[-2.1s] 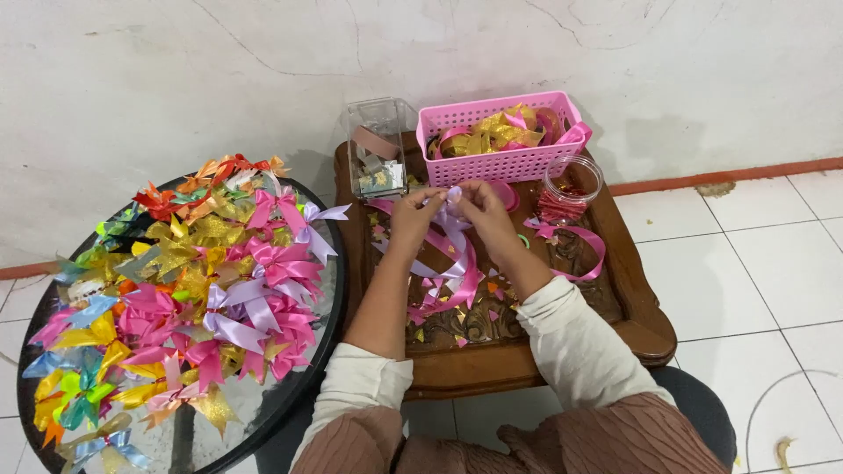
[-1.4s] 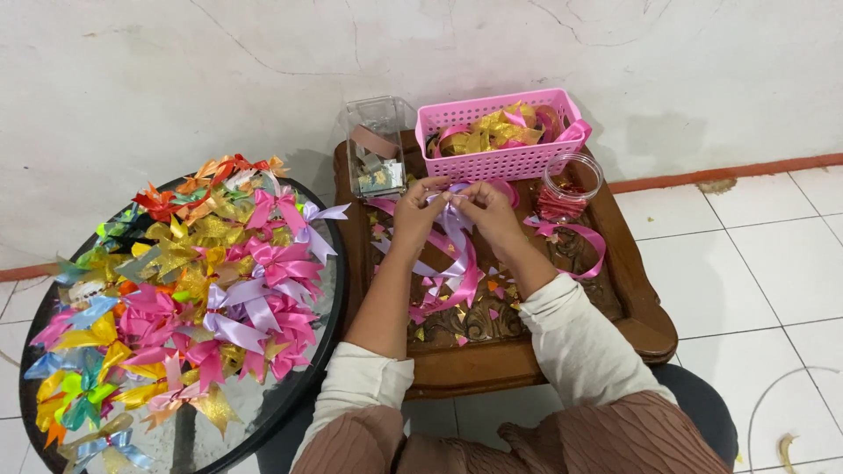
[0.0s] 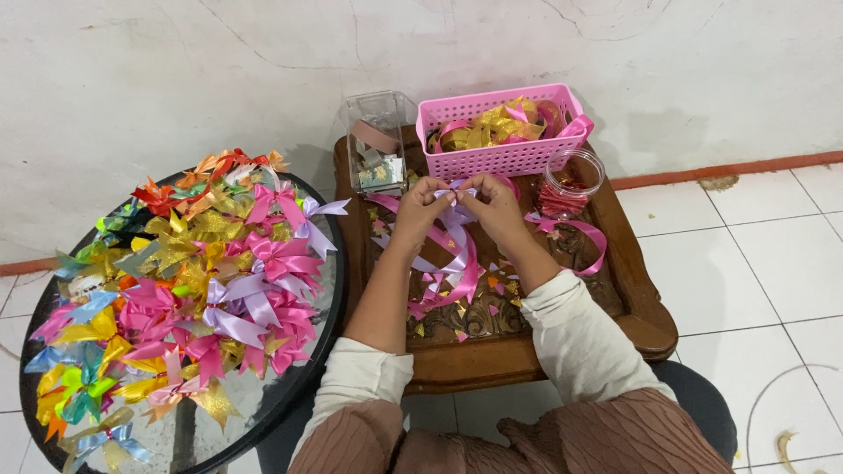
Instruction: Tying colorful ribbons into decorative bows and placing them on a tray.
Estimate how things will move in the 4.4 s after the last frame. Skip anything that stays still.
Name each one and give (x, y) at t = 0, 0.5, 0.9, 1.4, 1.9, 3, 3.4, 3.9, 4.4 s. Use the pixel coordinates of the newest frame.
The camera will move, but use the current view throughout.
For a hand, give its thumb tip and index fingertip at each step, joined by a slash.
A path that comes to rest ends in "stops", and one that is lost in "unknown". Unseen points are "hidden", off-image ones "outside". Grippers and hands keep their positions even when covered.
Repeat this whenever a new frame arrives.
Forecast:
lavender satin ribbon bow: (456, 196) (458, 206) (463, 210) (467, 208) (466, 210) (466, 205) (461, 199) stops
left hand: (455, 194)/(451, 185) (458, 206)/(457, 195) (463, 211)/(464, 204) (465, 206)/(466, 201) (466, 214)/(465, 203) (469, 206)/(462, 197) (461, 197)/(456, 185) (456, 190)/(450, 182) (457, 190)/(451, 184)

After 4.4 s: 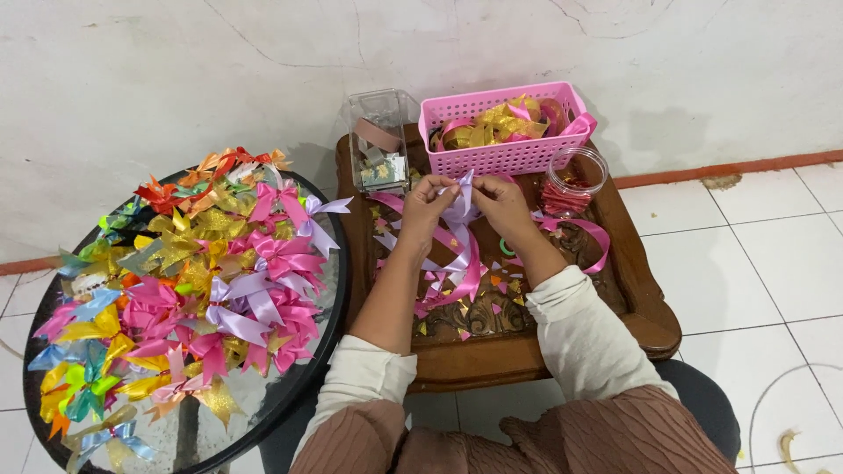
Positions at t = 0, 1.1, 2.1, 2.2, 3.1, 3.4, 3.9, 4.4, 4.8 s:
left hand: (459, 187)/(454, 182) (455, 189)/(451, 176) (457, 190)/(457, 181) (456, 191)/(455, 181) (458, 186)/(454, 176) (453, 188)/(451, 182) (459, 189)/(460, 180) (472, 199)/(468, 195) (460, 188)/(458, 189)
right hand: (459, 190)/(459, 196) (458, 190)/(459, 194) (462, 191)/(467, 187) (462, 190)/(467, 187) (457, 197)/(455, 188) (460, 187)/(468, 179) (461, 188)/(465, 183) (468, 182)/(471, 183) (473, 175)/(475, 190)

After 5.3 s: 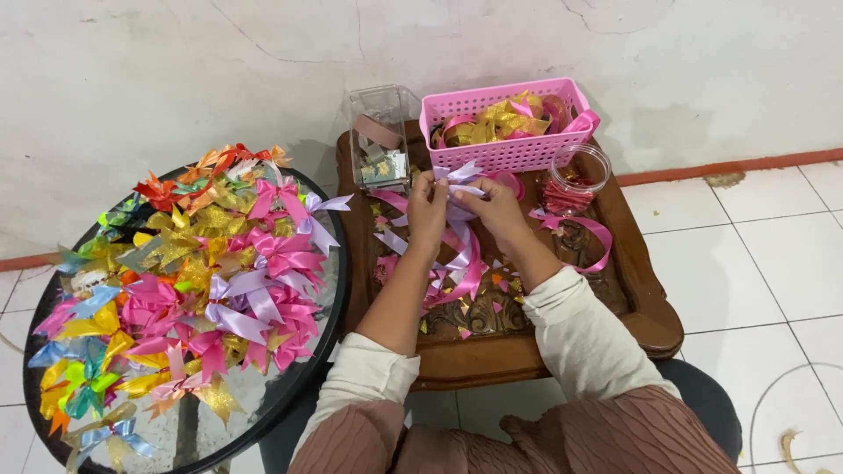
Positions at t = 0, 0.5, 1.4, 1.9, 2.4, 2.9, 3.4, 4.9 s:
left hand: (445, 181)/(447, 178) (463, 186)/(460, 187) (456, 184)/(456, 181) stops
right hand: (446, 194)/(454, 195) (456, 179)/(462, 182) (475, 169)/(476, 179) (466, 180)/(472, 186) (462, 182)/(468, 188) (463, 180)/(462, 187) (479, 177)/(486, 167) (464, 188)/(467, 184)

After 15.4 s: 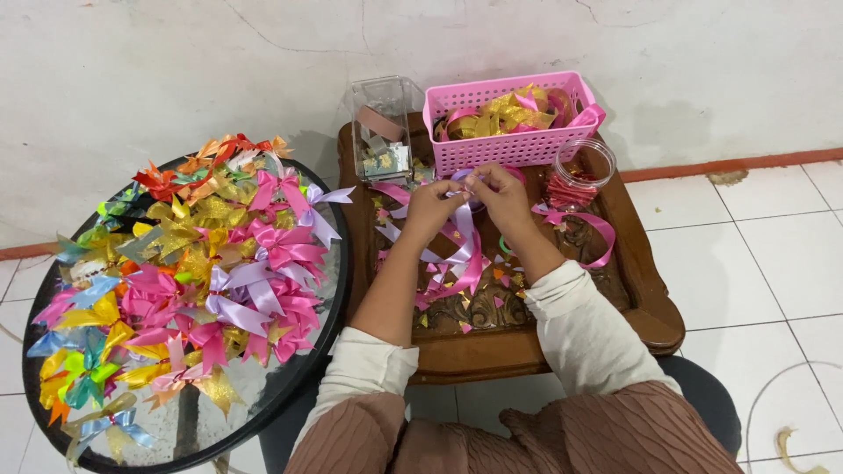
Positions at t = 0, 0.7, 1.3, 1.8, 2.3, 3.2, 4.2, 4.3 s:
left hand: (469, 196)/(467, 189) (465, 183)/(464, 186) (451, 168)/(454, 168) (446, 171)/(454, 173) (451, 174)/(452, 175) (439, 171)/(441, 168) (456, 192)/(455, 181) (456, 193)/(454, 183)
right hand: (468, 179)/(467, 177) (461, 187)/(461, 179) (459, 181)/(457, 171) (447, 194)/(451, 172) (456, 186)/(461, 179) stops

